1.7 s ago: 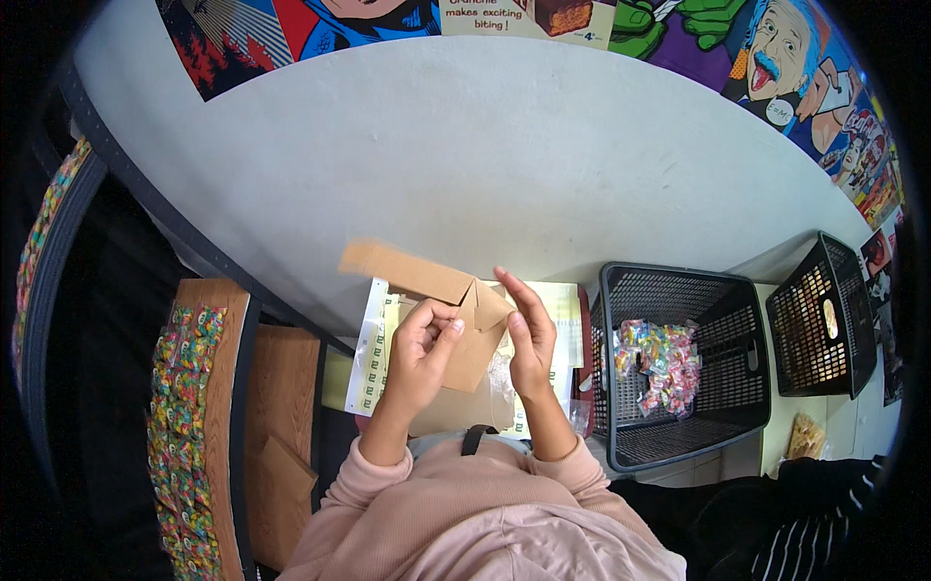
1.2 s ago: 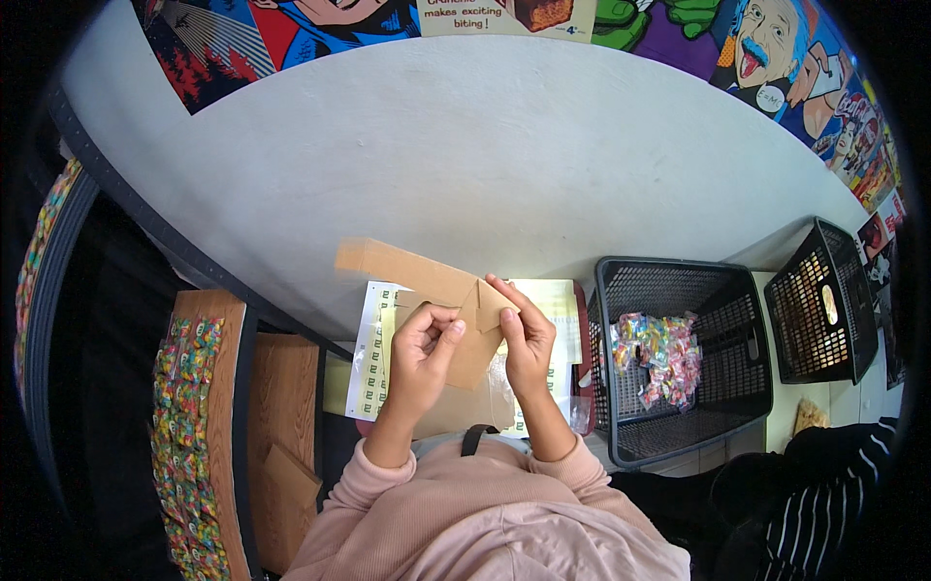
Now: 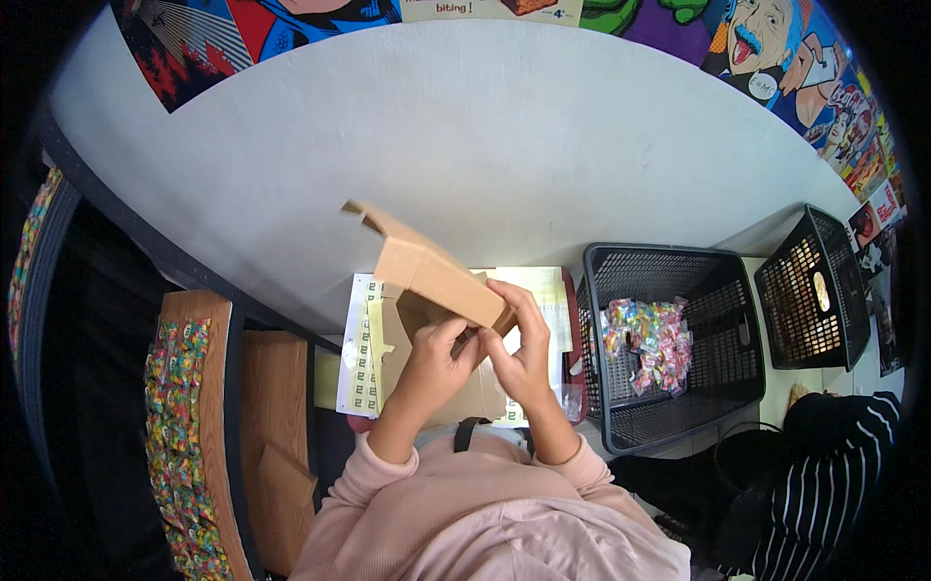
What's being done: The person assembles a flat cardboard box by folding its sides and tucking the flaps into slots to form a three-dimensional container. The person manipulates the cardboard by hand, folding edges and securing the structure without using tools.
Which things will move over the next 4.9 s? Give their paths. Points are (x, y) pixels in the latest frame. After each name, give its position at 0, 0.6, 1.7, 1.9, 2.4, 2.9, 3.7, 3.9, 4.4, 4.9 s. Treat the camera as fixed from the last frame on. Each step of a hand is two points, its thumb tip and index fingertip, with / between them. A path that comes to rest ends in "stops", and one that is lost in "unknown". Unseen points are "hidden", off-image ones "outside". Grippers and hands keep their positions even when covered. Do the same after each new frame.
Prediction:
brown cardboard box: (448, 299) (443, 292) (472, 349) (479, 346) (485, 337) (474, 364) (461, 364) (459, 360) (458, 356) (451, 357)
left hand: (478, 337)/(479, 322) (489, 348)/(486, 320) (432, 315)/(430, 278) (431, 314)/(449, 290) (453, 326)/(455, 281) (465, 339)/(449, 298) (469, 328)/(438, 293) (468, 330)/(437, 292) (460, 332)/(435, 293) (445, 320)/(403, 313)
right hand: (489, 329)/(494, 287) (502, 313)/(507, 267) (504, 317)/(493, 305) (500, 319)/(494, 311) (502, 303)/(499, 297) (482, 321)/(477, 310) (466, 312)/(463, 301) (466, 312)/(464, 301) (461, 313)/(454, 305) (457, 313)/(460, 307)

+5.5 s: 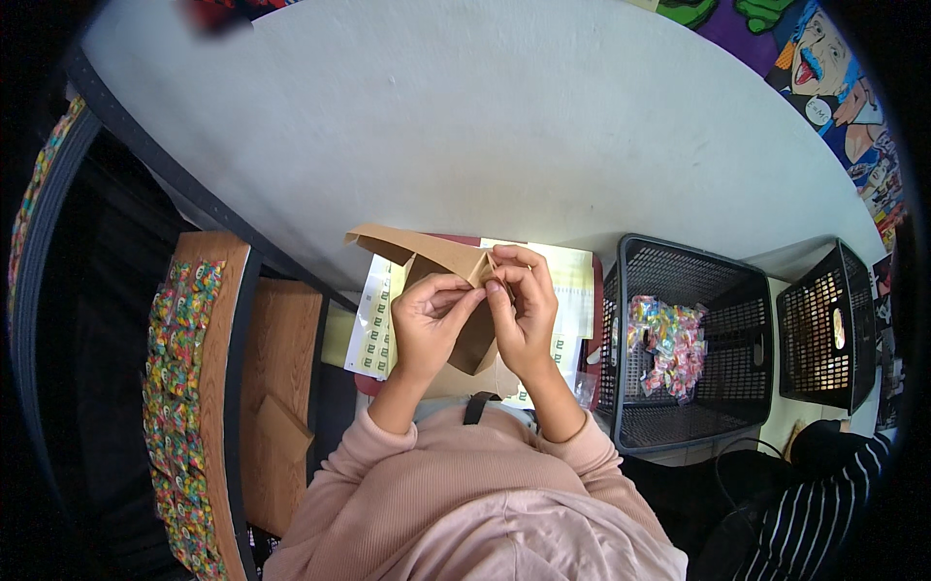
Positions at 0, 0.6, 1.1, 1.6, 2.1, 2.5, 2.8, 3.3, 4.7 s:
brown cardboard box: (463, 298) (465, 284) (466, 297) (465, 295) (480, 324) (482, 321) (482, 319) (486, 314) (478, 318)
left hand: (476, 292)/(470, 284) (475, 296)/(471, 294) (476, 306)/(470, 301) (479, 312)/(472, 309) (479, 301)/(475, 301) (480, 296)/(477, 281) (484, 296)/(481, 276) (482, 296)/(484, 273) (492, 303)/(491, 280)
right hand: (492, 284)/(495, 276) (489, 292)/(500, 285) (491, 304)/(500, 299) (491, 305)/(504, 305) (503, 302)/(503, 291) (498, 297)/(501, 288) (504, 295)/(506, 289) (512, 295)/(513, 290) (514, 307)/(518, 295)

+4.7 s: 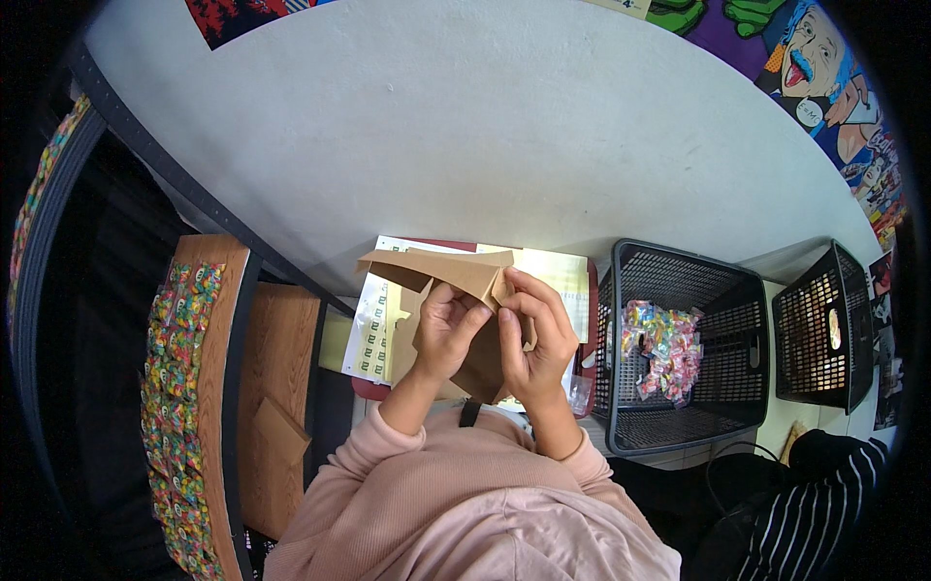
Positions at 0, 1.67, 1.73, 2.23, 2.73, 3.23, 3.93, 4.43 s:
brown cardboard box: (471, 320) (474, 311) (473, 312) (483, 288) (478, 291) (475, 289) (490, 288) (482, 340)
left hand: (486, 305)/(484, 283) (467, 287)/(468, 257) (464, 282)/(464, 259) (463, 274)/(460, 265) (465, 275)/(461, 267) (467, 279)/(463, 271) (475, 289)/(475, 281) (478, 330)/(478, 323)
right hand: (506, 308)/(510, 296) (492, 310)/(508, 270) (490, 309)/(503, 272) (490, 307)/(498, 278) (486, 309)/(506, 278) (487, 308)/(508, 283) (487, 316)/(519, 270) (492, 343)/(477, 295)

